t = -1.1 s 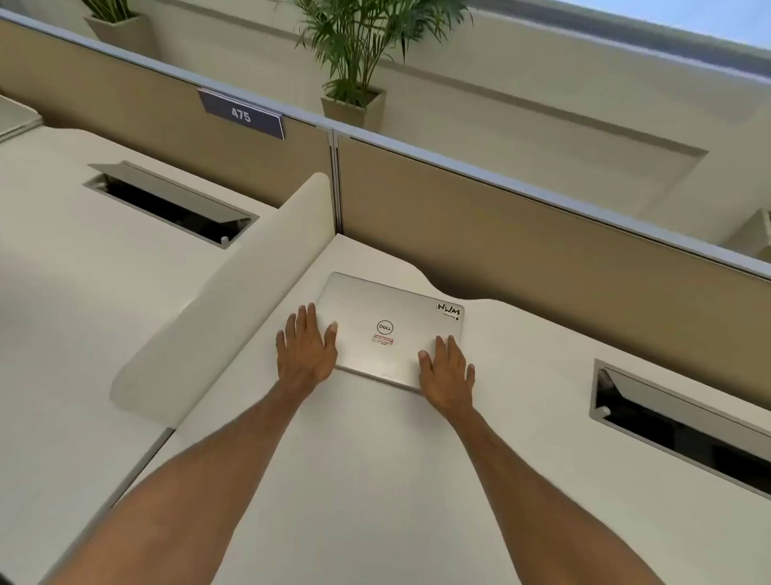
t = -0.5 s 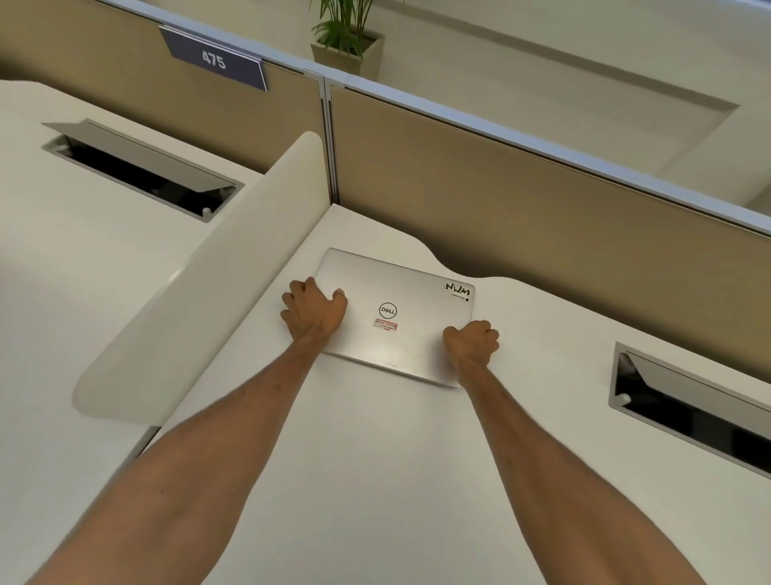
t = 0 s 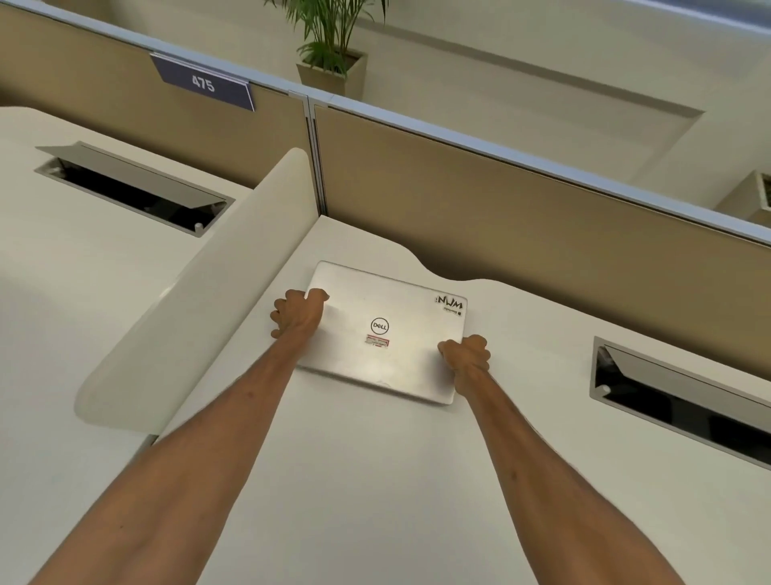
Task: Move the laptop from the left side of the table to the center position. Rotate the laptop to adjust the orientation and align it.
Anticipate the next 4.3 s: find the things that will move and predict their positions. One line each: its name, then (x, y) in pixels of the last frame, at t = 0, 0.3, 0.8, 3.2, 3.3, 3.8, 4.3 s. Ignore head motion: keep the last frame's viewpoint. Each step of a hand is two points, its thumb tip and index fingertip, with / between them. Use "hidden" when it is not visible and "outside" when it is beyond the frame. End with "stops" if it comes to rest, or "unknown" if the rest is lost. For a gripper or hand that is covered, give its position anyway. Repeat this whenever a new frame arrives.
silver Dell laptop: (379, 330) (395, 367) (469, 478) outside outside outside outside
left hand: (323, 296)/(306, 299) (331, 332)/(312, 333) (391, 445)/(360, 437) (659, 562)/(666, 522) (661, 558)/(662, 528) (618, 533)/(595, 523) outside
right hand: (447, 352)/(465, 348) (470, 389)/(488, 384) (564, 504)/(574, 490) outside outside outside outside

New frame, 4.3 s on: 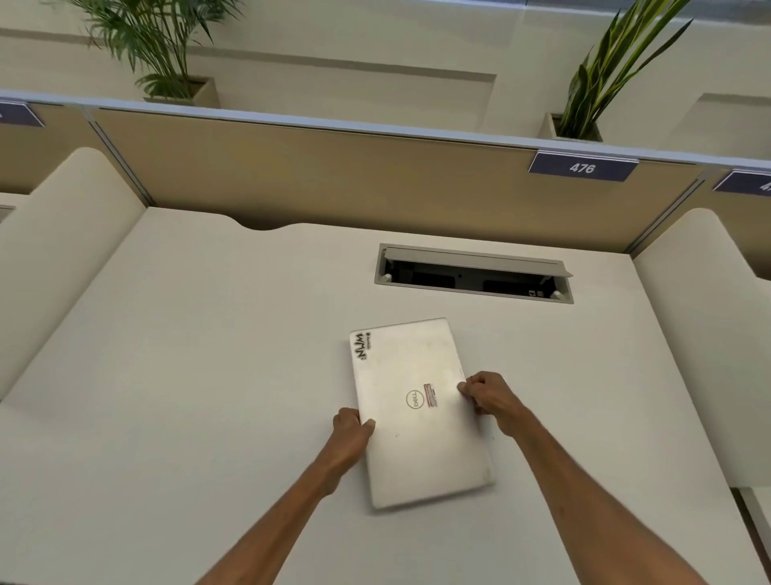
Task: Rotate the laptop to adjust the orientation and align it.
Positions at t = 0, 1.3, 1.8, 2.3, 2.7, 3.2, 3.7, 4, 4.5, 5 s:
silver Dell laptop: (418, 406) (413, 406) (412, 410) (404, 421) (420, 421) (429, 427) stops
left hand: (369, 420)/(364, 429) (394, 339)/(393, 321) (385, 344)/(385, 330) (349, 373)/(337, 369) (354, 398)/(338, 394) (359, 407)/(346, 405) (336, 431)/(367, 407) (332, 430)/(370, 398) (334, 437)/(372, 400) (337, 445)/(368, 405)
right hand: (463, 392)/(471, 389) (440, 476)/(439, 495) (434, 475)/(442, 487) (469, 447)/(484, 449) (494, 434)/(498, 425) (502, 431)/(510, 427) (518, 438)/(511, 422) (519, 447)/(510, 422) (519, 448)/(511, 421) (522, 456)/(510, 423)

